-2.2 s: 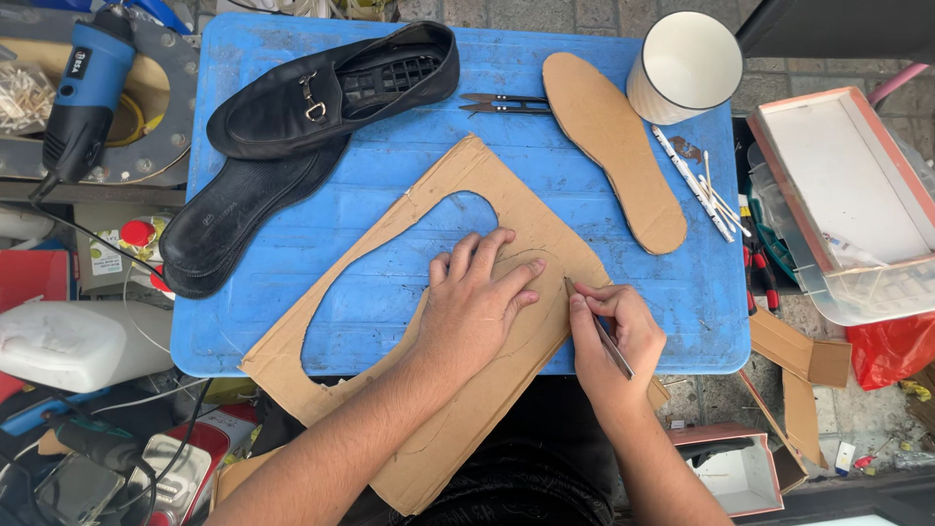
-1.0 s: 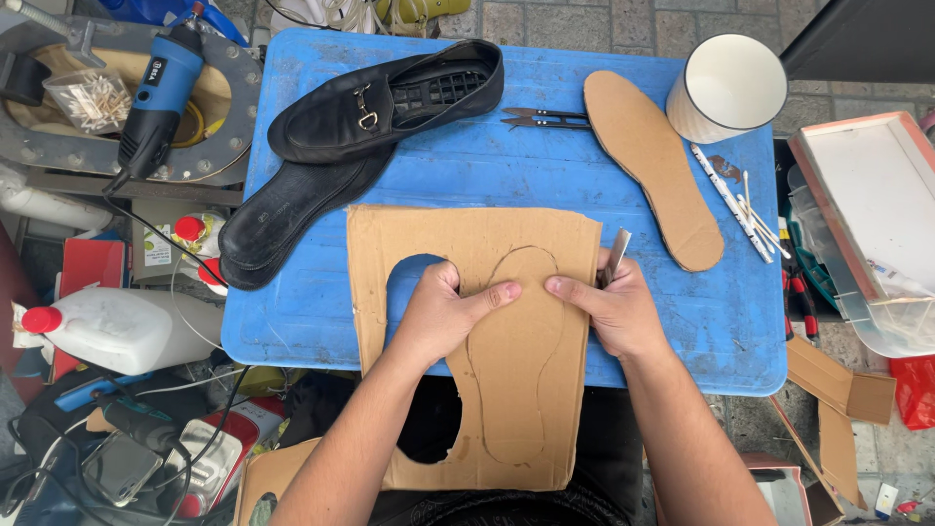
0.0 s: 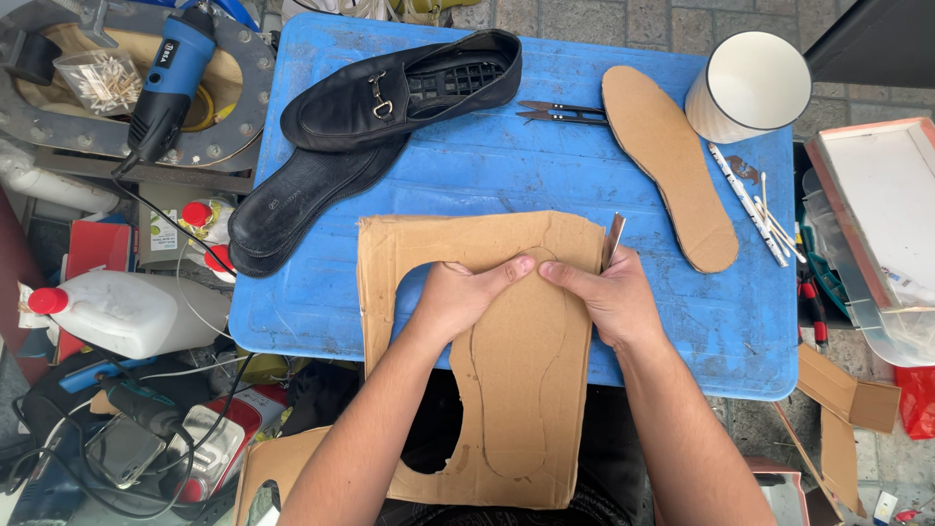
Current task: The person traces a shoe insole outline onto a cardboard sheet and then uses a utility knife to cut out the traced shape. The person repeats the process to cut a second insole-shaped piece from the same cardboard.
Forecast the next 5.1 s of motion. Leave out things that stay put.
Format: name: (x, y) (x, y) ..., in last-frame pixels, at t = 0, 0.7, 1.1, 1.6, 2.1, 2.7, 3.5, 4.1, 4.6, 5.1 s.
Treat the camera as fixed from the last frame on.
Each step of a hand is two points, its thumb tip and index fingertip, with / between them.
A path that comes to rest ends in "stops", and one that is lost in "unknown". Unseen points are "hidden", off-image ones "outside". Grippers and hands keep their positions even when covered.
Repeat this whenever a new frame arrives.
cardboard sheet with insole-shaped holes: (475, 355) (473, 365) (474, 358) (471, 368) (473, 367) (495, 276) (492, 263) (492, 271) (483, 260) (465, 245)
slim metal utility knife: (611, 248) (605, 264) (612, 249) (601, 243) (606, 243) (674, 208) (643, 176) (646, 177) (650, 177) (625, 186)
cardboard insole cutout: (522, 362) (517, 369) (518, 369) (518, 371) (516, 369) (534, 309) (524, 281) (524, 281) (522, 277) (513, 254)
left hand: (528, 260)/(529, 249) (532, 263)/(531, 259) (522, 267)/(517, 262) (497, 297)/(467, 308) (495, 329)/(459, 311) (499, 291)/(483, 282) (512, 238)/(485, 225) (502, 258)/(461, 250) (501, 295)/(490, 257) (517, 200)/(491, 171)
right hand: (547, 267)/(548, 248) (543, 257)/(554, 250) (543, 258)/(552, 243) (534, 274)/(542, 266) (536, 271)/(541, 257) (589, 215)/(601, 188) (563, 193)/(567, 174) (566, 194)/(572, 170) (566, 192)/(578, 170) (557, 204)/(555, 184)

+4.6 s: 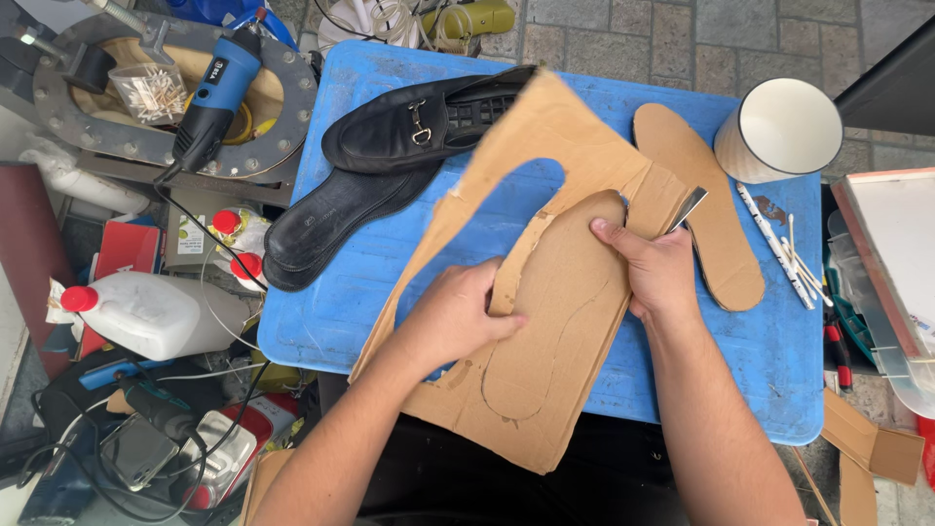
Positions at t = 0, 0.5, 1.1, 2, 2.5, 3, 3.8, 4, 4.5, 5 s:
cardboard sheet with insole-shaped holes: (511, 285) (495, 269) (491, 263) (473, 244) (476, 249) (477, 222) (474, 219) (471, 217) (460, 235) (468, 252)
slim metal utility knife: (682, 215) (656, 222) (646, 245) (606, 261) (615, 315) (644, 295) (644, 280) (651, 278) (653, 296) (653, 304)
cardboard insole cutout: (549, 304) (542, 281) (535, 280) (524, 259) (525, 263) (542, 234) (537, 223) (534, 223) (526, 234) (530, 235)
left hand: (529, 321)/(519, 283) (550, 230)/(524, 199) (553, 232)/(532, 194) (536, 210)/(512, 178) (540, 213)/(513, 182) (559, 279)/(549, 252) (551, 260)/(541, 239) (534, 267)/(503, 229) (536, 306)/(550, 251) (565, 330)/(574, 249)
right hand: (597, 224)/(609, 203) (588, 235)/(586, 215) (574, 261)/(580, 237) (545, 301)/(546, 266) (558, 333)/(559, 310) (579, 324)/(572, 296) (582, 301)/(577, 280) (605, 279)/(591, 278) (641, 277)/(612, 282) (626, 303)/(619, 290)

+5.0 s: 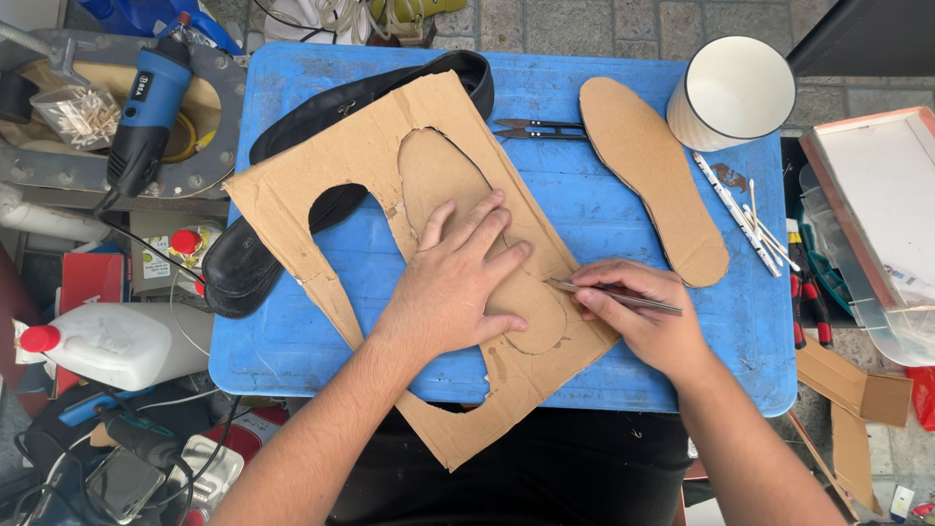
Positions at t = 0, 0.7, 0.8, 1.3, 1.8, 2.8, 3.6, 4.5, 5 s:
cardboard sheet with insole-shaped holes: (416, 263) (431, 288) (432, 290) (438, 294) (439, 293) (459, 294) (469, 306) (467, 300) (459, 301)
slim metal utility knife: (614, 297) (617, 299) (613, 301) (611, 307) (619, 314) (613, 256) (603, 251) (586, 236) (594, 249)
cardboard insole cutout: (479, 238) (494, 266) (496, 269) (502, 270) (503, 270) (514, 271) (516, 283) (515, 279) (506, 275)
left hand: (524, 333)/(525, 249) (523, 301)/(514, 270) (516, 258)/(507, 250) (525, 252)/(513, 247) (529, 247)/(515, 242) (542, 306)/(515, 211) (484, 214)/(458, 213) (560, 320)/(543, 281) (567, 403)/(557, 326)
right hand: (587, 297)/(579, 284) (581, 301)/(580, 291) (579, 305)/(577, 293) (580, 309)/(581, 297) (585, 313)/(591, 307) (565, 271)/(593, 263) (555, 268)/(595, 261) (562, 269)/(598, 254) (553, 266)/(589, 257)

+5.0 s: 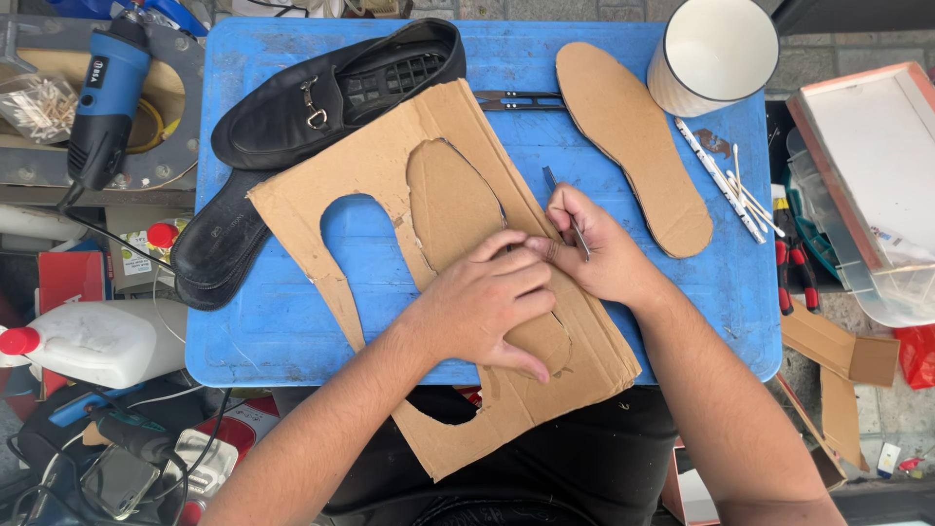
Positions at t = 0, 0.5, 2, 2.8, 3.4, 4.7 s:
cardboard sheet with insole-shaped holes: (435, 285) (433, 303) (434, 314) (434, 313) (436, 313) (432, 320)
slim metal utility knife: (571, 224) (629, 226) (645, 250) (633, 283) (637, 298) (636, 281)
cardboard insole cutout: (482, 256) (450, 265) (446, 271) (445, 269) (446, 269) (445, 276)
left hand: (547, 382)/(535, 304) (567, 320)/(536, 264) (562, 296)/(521, 262) (561, 296)/(522, 261) (561, 293)/(523, 259) (548, 342)/(533, 266)
right hand: (530, 243)/(566, 233) (578, 268)/(629, 246) (657, 252)/(617, 254) (596, 283)/(602, 278) (594, 294)/(611, 292) (602, 280)/(599, 266)

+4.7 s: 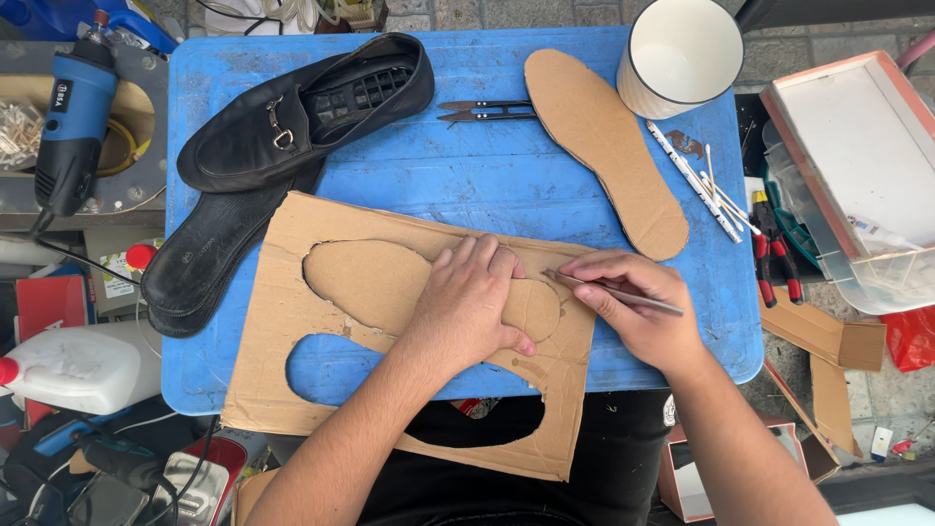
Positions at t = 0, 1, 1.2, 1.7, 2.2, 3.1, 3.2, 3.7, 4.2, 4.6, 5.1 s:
cardboard sheet with insole-shaped holes: (412, 339) (411, 338) (412, 338) (405, 337) (417, 340) (403, 353) (402, 353) (403, 355) (420, 380) (422, 382) (427, 377)
slim metal utility knife: (615, 292) (600, 264) (618, 273) (634, 285) (609, 233) (551, 218) (550, 215) (550, 228) stops
cardboard insole cutout: (424, 294) (423, 293) (423, 293) (419, 293) (402, 300) (375, 319) (374, 331) (372, 314) (406, 330) stops
left hand: (531, 357)/(513, 279) (532, 359)/(511, 279) (534, 359)/(509, 279) (533, 353)/(510, 280) (534, 308)/(494, 251) (510, 286)/(478, 251) (515, 291)/(491, 249) (484, 273)/(464, 236) (489, 274)/(496, 254) stops
right hand: (582, 293)/(577, 278) (568, 272)/(577, 270) (578, 284)/(587, 282) (596, 283)/(607, 276) (580, 245)/(563, 245) (518, 240)/(503, 244) (514, 236)/(501, 239) (507, 284)/(494, 246) (512, 289)/(495, 252) (516, 288)/(500, 259) (521, 269)/(516, 269)

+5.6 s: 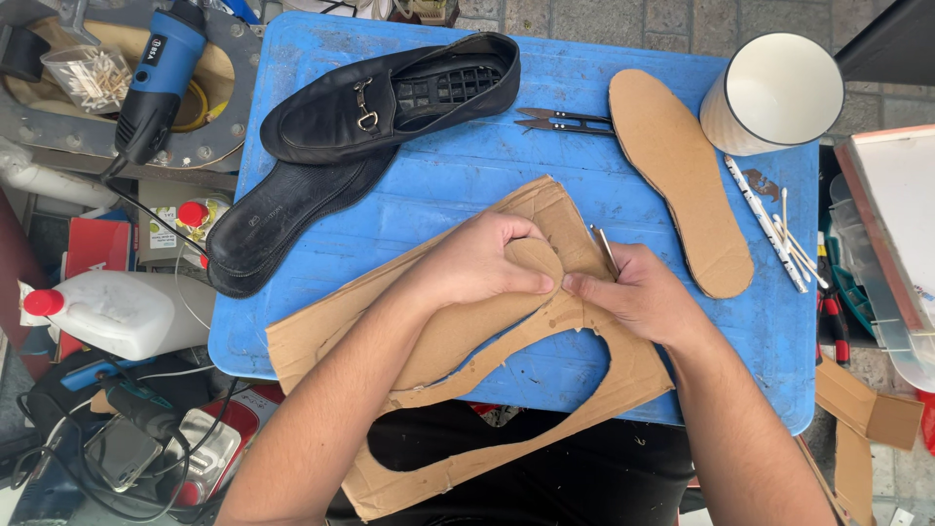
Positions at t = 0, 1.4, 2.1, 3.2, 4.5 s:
cardboard sheet with insole-shaped holes: (470, 368) (462, 356) (424, 389) hidden hidden
slim metal utility knife: (605, 254) (607, 252) (710, 219) (699, 248) (621, 218)
cardboard insole cutout: (456, 324) (419, 253) (551, 187) (547, 291) (493, 278)
left hand: (554, 288)/(553, 263) (445, 196)/(461, 172) (485, 245)/(454, 203) (554, 291)/(548, 248) (530, 197)/(531, 195)
right hand: (568, 282)/(559, 276) (560, 288)/(568, 251) (637, 230)/(640, 221) (649, 246)/(644, 238) (625, 242)/(625, 204)

